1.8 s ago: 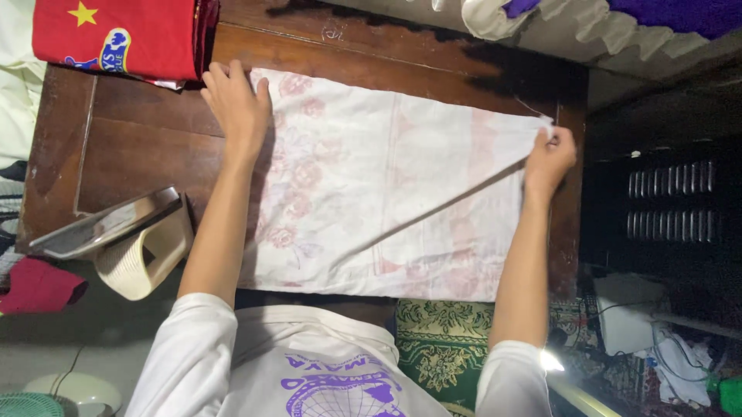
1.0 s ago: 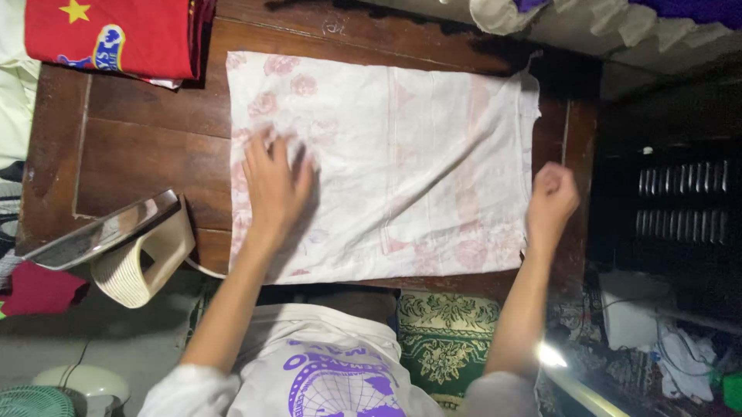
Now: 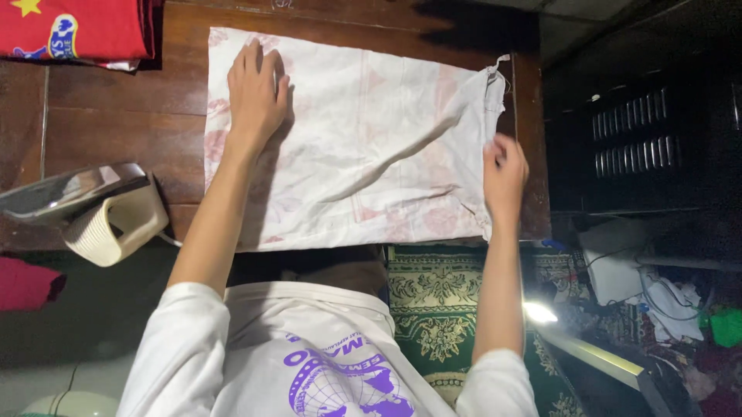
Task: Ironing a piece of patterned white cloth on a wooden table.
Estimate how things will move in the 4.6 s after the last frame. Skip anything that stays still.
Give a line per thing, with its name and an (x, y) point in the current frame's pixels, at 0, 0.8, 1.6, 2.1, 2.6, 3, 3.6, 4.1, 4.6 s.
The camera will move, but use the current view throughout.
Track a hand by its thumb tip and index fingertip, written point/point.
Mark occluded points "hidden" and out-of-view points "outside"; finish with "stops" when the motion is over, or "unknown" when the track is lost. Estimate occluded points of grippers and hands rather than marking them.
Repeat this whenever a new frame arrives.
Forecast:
white cloth with pink floral pattern: (354, 145) (351, 132) (340, 122) (337, 134) (338, 141) (344, 138) (353, 132) (335, 128) (336, 141)
left hand: (286, 83)/(275, 56) (282, 61)/(253, 20) (282, 177)/(253, 142) (276, 192)/(242, 156) (302, 168)/(276, 126) (302, 142)/(277, 100) (294, 79)/(265, 32) (260, 214)/(246, 195) (213, 251)/(212, 226)
right hand: (487, 146)/(495, 136) (519, 88)/(535, 53) (503, 169)/(507, 156) (509, 209)/(508, 203) (403, 170)/(422, 137) (423, 132)/(449, 101) (443, 80)/(466, 53) (428, 204)/(436, 184) (470, 238)/(469, 213)

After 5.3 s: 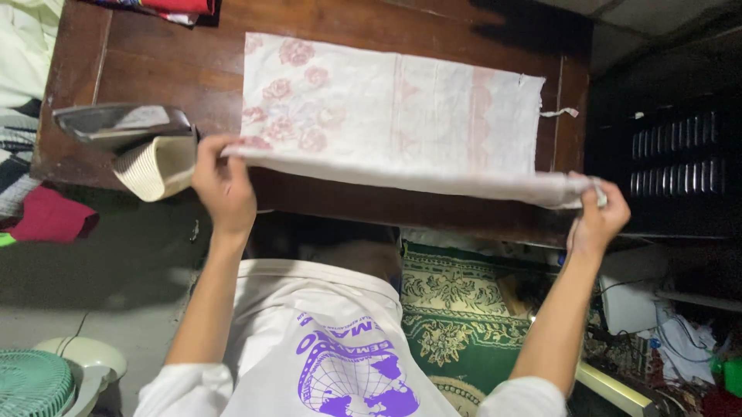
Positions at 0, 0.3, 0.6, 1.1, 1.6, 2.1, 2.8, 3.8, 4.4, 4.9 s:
white cloth with pink floral pattern: (397, 133) (424, 107) (425, 96) (422, 89) (412, 96) stops
cream electric iron: (141, 148) (141, 148) (141, 148) (141, 148) (141, 148) (135, 118) (341, 127) (443, 106) (536, 121) (395, 105)
left hand: (235, 153)/(235, 140) (259, 70)/(256, 60) (263, 49)/(251, 27) (343, 126)/(313, 73) (295, 177)/(290, 160) (189, 154)/(148, 151) (359, 162)/(331, 137) (338, 101)/(320, 53) (337, 103)/(319, 55) (322, 108)/(296, 60)
right hand: (585, 185)/(588, 178) (592, 103)/(599, 96) (584, 65)/(596, 56) (496, 123)/(522, 90) (474, 137)/(498, 104) (416, 141)/(437, 103) (335, 198)/(351, 165) (445, 124)/(471, 84) (537, 127)/(573, 95) (399, 113)/(426, 73)

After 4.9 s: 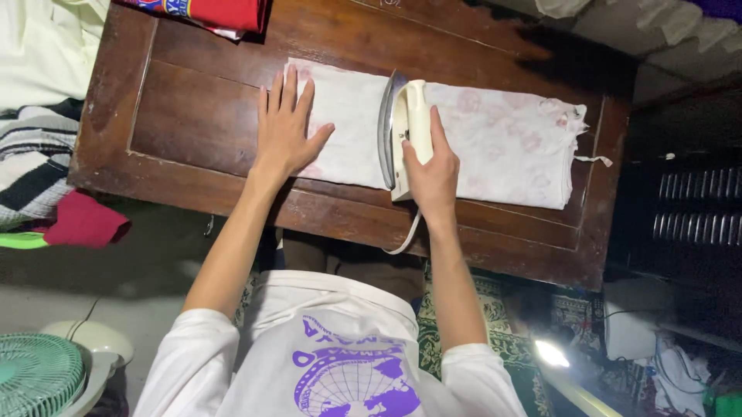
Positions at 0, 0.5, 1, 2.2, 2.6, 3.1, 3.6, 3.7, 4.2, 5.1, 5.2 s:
cream electric iron: (405, 136) (400, 127) (279, 116) (361, 123) (270, 124) (357, 149) (246, 152) (273, 149) (358, 126) (422, 153) (427, 155)
left hand: (332, 129)/(310, 81) (440, 146)/(398, 84) (288, 123)/(252, 55) (367, 132)/(360, 66) (282, 132)/(250, 60) (371, 164)/(366, 97) (256, 157)/(222, 94) (284, 156)/(256, 93) (370, 136)/(358, 69) (430, 167)/(433, 103) (435, 169)/(443, 104)
right hand: (409, 142)/(438, 104) (472, 139)/(502, 111) (471, 139)/(500, 109) (497, 174)/(529, 149) (485, 167)/(520, 141) (441, 167)/(467, 134) (441, 165)/(468, 133) (441, 165)/(468, 133) (441, 166)/(467, 133) (478, 183)/(503, 158) (480, 185)/(504, 160)

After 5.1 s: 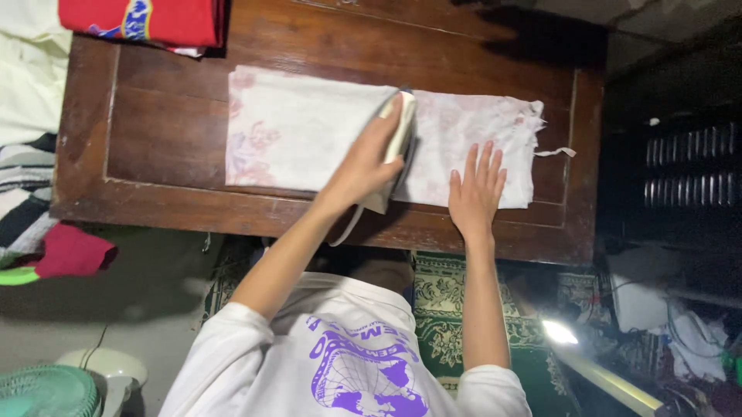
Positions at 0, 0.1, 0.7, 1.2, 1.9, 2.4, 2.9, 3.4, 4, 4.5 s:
white cloth with pink floral pattern: (383, 141) (383, 141) (383, 141) (383, 141) (383, 141) (383, 141) (383, 141) (397, 179) (404, 184) (406, 188)
cream electric iron: (387, 148) (393, 150) (242, 142) (323, 148) (152, 151) (118, 166) (131, 191) (139, 204) stops
left hand: (399, 161)/(395, 96) (405, 163)/(405, 96) (245, 148)/(211, 84) (338, 162)/(320, 94) (169, 170)/(96, 114) (188, 198)/(119, 203) (200, 211)/(165, 200) (265, 169)/(250, 142) (257, 150)/(248, 142) (262, 138)/(250, 117)
right hand: (454, 172)/(477, 145) (456, 174)/(478, 147) (455, 175)/(479, 147) (404, 140)/(422, 105) (405, 137)/(426, 101) (358, 161)/(374, 124) (358, 163)/(374, 128) (452, 194)/(467, 164) (443, 148)/(445, 141) (480, 164)/(483, 155)

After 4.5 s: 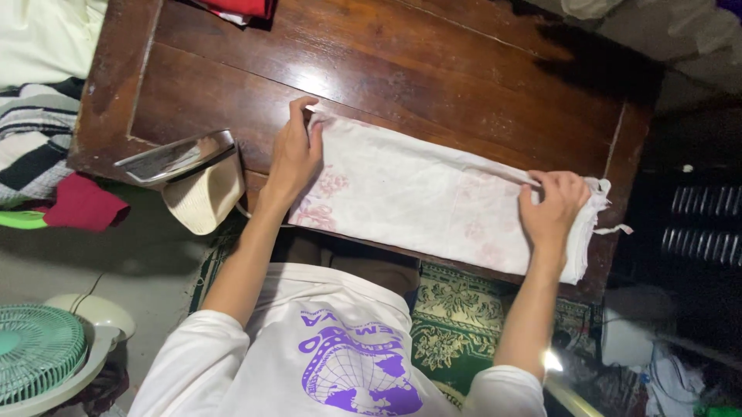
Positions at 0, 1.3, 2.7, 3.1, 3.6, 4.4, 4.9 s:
white cloth with pink floral pattern: (446, 197) (433, 200) (423, 189) stops
cream electric iron: (192, 178) (192, 178) (192, 178) (192, 178) (205, 154) (447, 201) (320, 169)
left hand: (318, 124)/(311, 101) (300, 116)/(302, 94) (385, 189)/(379, 139) (309, 222)/(308, 211) (240, 184)/(229, 176) (474, 188)/(463, 182) (335, 136)/(333, 138)
right hand: (527, 185)/(533, 177) (586, 218)/(592, 215) (483, 199)/(514, 171) (486, 204)/(514, 174) (480, 201)/(505, 167) (483, 210)/(509, 179) (482, 209)/(509, 178)

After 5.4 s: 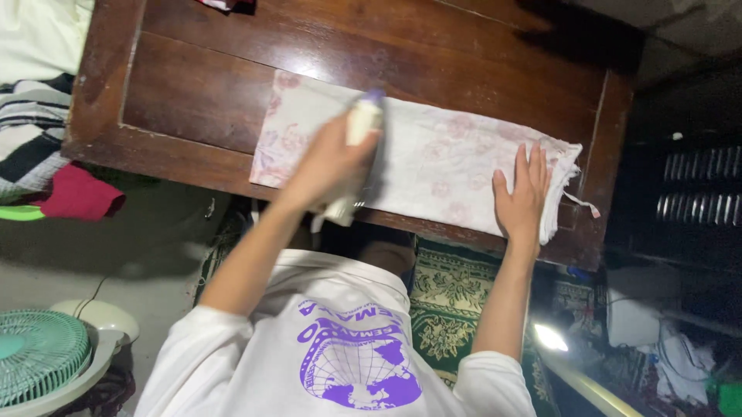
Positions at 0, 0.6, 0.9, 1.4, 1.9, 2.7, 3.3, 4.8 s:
cream electric iron: (358, 156) (342, 142) (277, 132) (457, 174) (325, 134) (445, 159) (284, 129) (370, 161)
left hand: (376, 135)/(373, 128) (362, 107)/(357, 108) (285, 100)/(291, 107) (484, 161)/(470, 151) (339, 103)/(336, 107) (480, 139)/(470, 130) (295, 100)/(291, 102) (388, 154)/(371, 132)
right hand: (494, 174)/(521, 143) (492, 174)/(522, 145) (496, 174)/(528, 144) (507, 199)/(540, 174) (504, 199)/(535, 173) (487, 170)/(515, 141) (483, 169)/(512, 140) (503, 170)/(531, 141)

